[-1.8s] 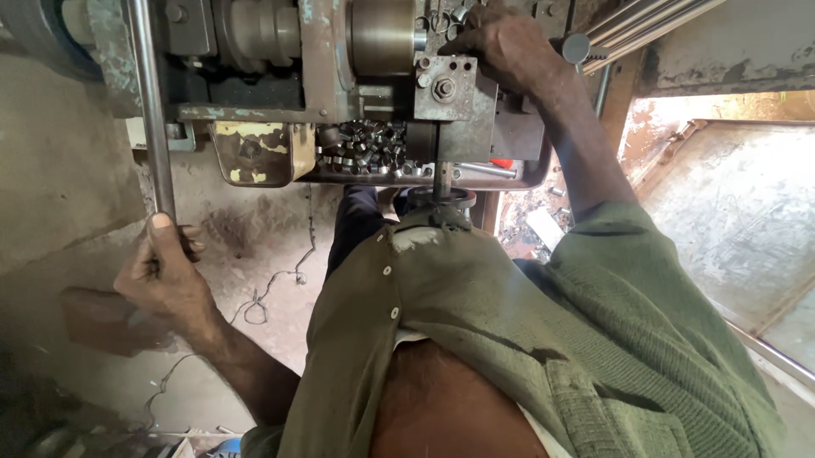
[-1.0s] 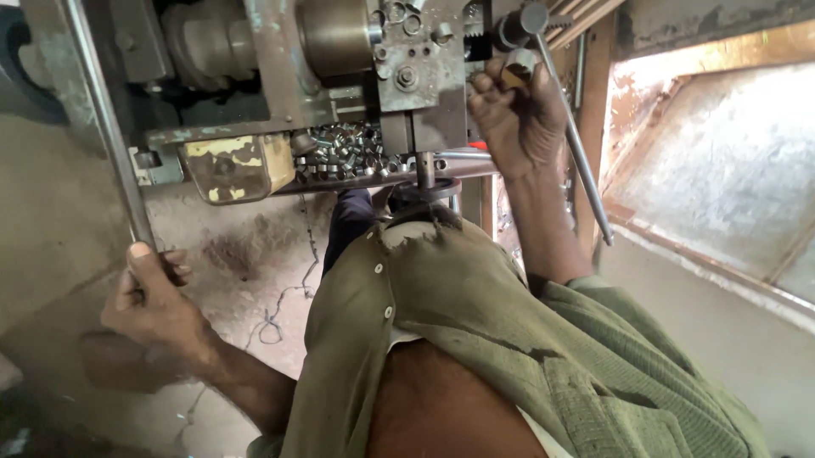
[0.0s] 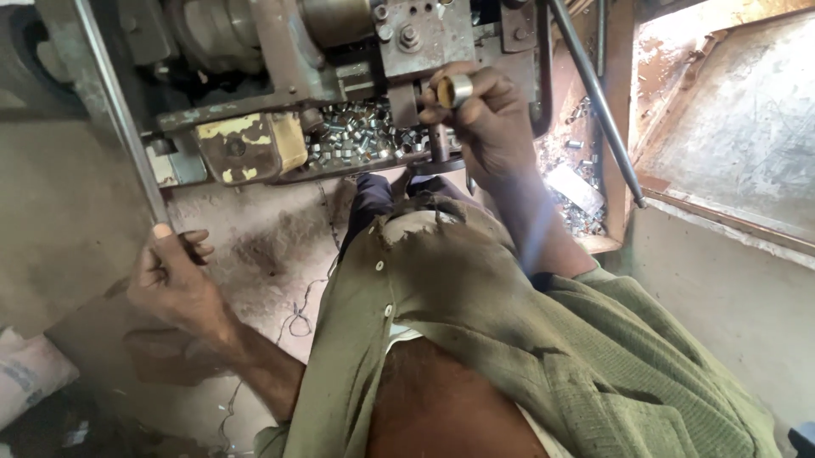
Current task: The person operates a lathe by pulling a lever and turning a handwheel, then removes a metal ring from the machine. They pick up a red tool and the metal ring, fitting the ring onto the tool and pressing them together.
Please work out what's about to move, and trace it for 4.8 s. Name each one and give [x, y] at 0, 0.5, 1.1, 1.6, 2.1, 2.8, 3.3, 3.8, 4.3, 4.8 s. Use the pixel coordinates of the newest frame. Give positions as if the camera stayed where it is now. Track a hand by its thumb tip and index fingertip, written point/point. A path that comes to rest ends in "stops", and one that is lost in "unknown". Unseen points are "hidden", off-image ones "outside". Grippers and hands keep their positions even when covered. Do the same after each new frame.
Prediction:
shiny metal ring: [455, 90] [421, 97] [440, 98] [454, 93] [456, 99] [451, 111] [451, 123] [463, 148] [459, 146] [440, 153]
left hand: [157, 228]/[188, 236] [166, 228]/[188, 230] [165, 231]/[180, 230] [157, 234]/[176, 237] [155, 236]/[175, 238] [154, 235]/[179, 240] [159, 229]/[160, 237] [462, 173]/[453, 120] [467, 161]/[471, 132] [438, 177]/[437, 135]
right hand: [485, 97]/[467, 95] [420, 118]/[434, 108] [443, 106]/[439, 111] [483, 87]/[453, 105] [481, 99]/[456, 107] [477, 104]/[456, 121] [465, 119]/[435, 121] [485, 153]/[469, 153] [517, 133]/[499, 145] [553, 116]/[547, 119]

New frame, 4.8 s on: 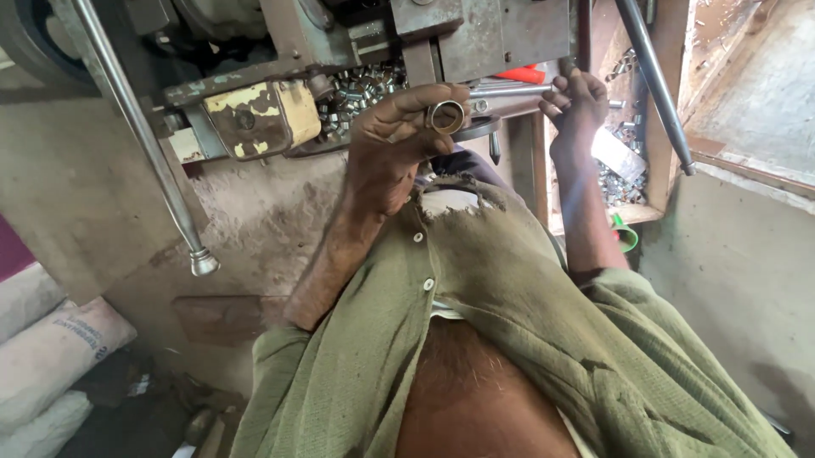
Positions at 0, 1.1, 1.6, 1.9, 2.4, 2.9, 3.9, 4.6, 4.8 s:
shiny metal ring: [447, 117] [372, 171] [367, 161] [400, 127] [405, 133] [366, 149] [386, 168] [416, 168] [412, 176]
red plastic tool handle: [520, 75] hidden [542, 62] [581, 82] [511, 172] [300, 239] [354, 229] [366, 202] [370, 203]
left hand: [445, 144]/[444, 95] [371, 187]/[358, 161] [367, 175]/[356, 146] [395, 145]/[386, 106] [408, 153]/[400, 117] [365, 166]/[357, 130] [389, 179]/[385, 151] [430, 195]/[390, 149] [428, 201]/[371, 156]
right hand: [590, 68]/[583, 71] [538, 39]/[551, 32] [537, 83]/[540, 66] [565, 103]/[582, 90] [571, 133]/[576, 79] [431, 158]/[425, 125] [429, 173]/[436, 150] [417, 181]/[415, 154] [410, 186]/[412, 155]

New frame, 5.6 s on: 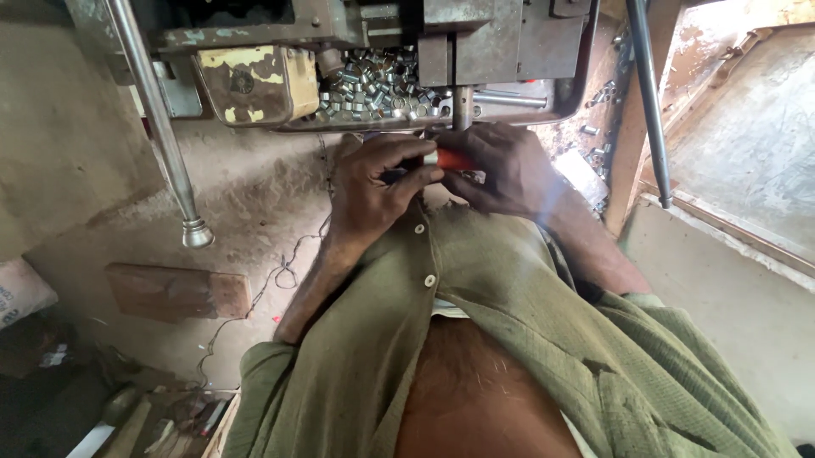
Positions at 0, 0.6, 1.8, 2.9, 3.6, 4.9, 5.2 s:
shiny metal ring: [430, 156] [388, 134] [414, 131] [417, 140] [426, 157] hidden hidden
red plastic tool handle: [463, 159] [523, 123] [470, 140] [467, 151] [469, 159] outside outside
left hand: [440, 174]/[431, 145] [389, 153]/[372, 117] [414, 146]/[414, 112] [426, 147]/[430, 131] [436, 170]/[435, 142] [366, 95]/[350, 83] [355, 152]/[343, 140]
right hand: [449, 175]/[446, 137] [523, 117]/[518, 108] [459, 159]/[465, 126] [458, 168]/[459, 138] [464, 178]/[461, 134] outside outside

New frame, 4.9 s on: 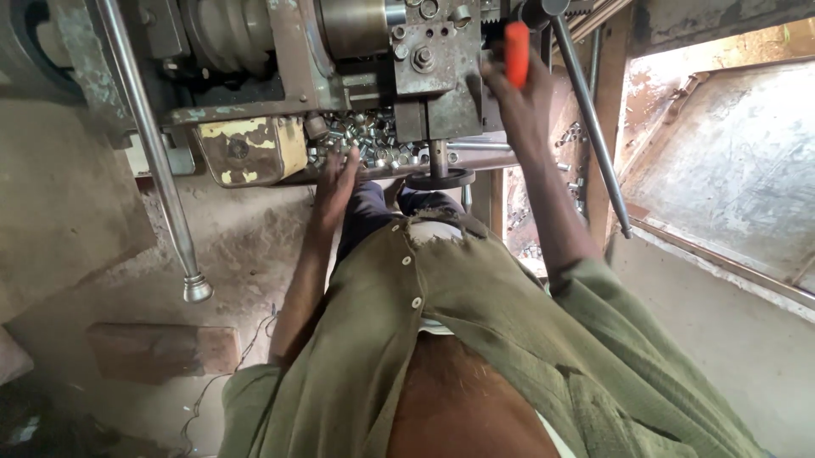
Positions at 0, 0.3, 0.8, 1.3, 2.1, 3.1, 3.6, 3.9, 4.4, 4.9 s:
red plastic tool handle: [517, 55] outside [547, 55] [515, 163] [484, 166] [459, 178] [455, 174] [453, 173] [455, 181] [469, 190]
shiny metal ring: hidden hidden hidden [480, 170] [441, 186] [402, 169] [407, 171] [406, 171] [407, 176] [427, 185]
left hand: [351, 152]/[336, 142] [343, 203]/[331, 192] [359, 192]/[352, 173] [464, 209]/[444, 145] [442, 197]/[431, 151] [403, 184]/[402, 150] [407, 183]/[407, 156] [403, 178]/[408, 160] [407, 185]/[406, 157] [436, 210]/[432, 153]
right hand: [487, 67]/[499, 55] [459, 16]/outside [516, 48]/[532, 44] [511, 170]/[517, 168] [468, 185]/[474, 161] [448, 194]/[453, 165] [443, 194]/[447, 171] [443, 193]/[444, 173] [442, 198]/[447, 175] [467, 194]/[460, 171]

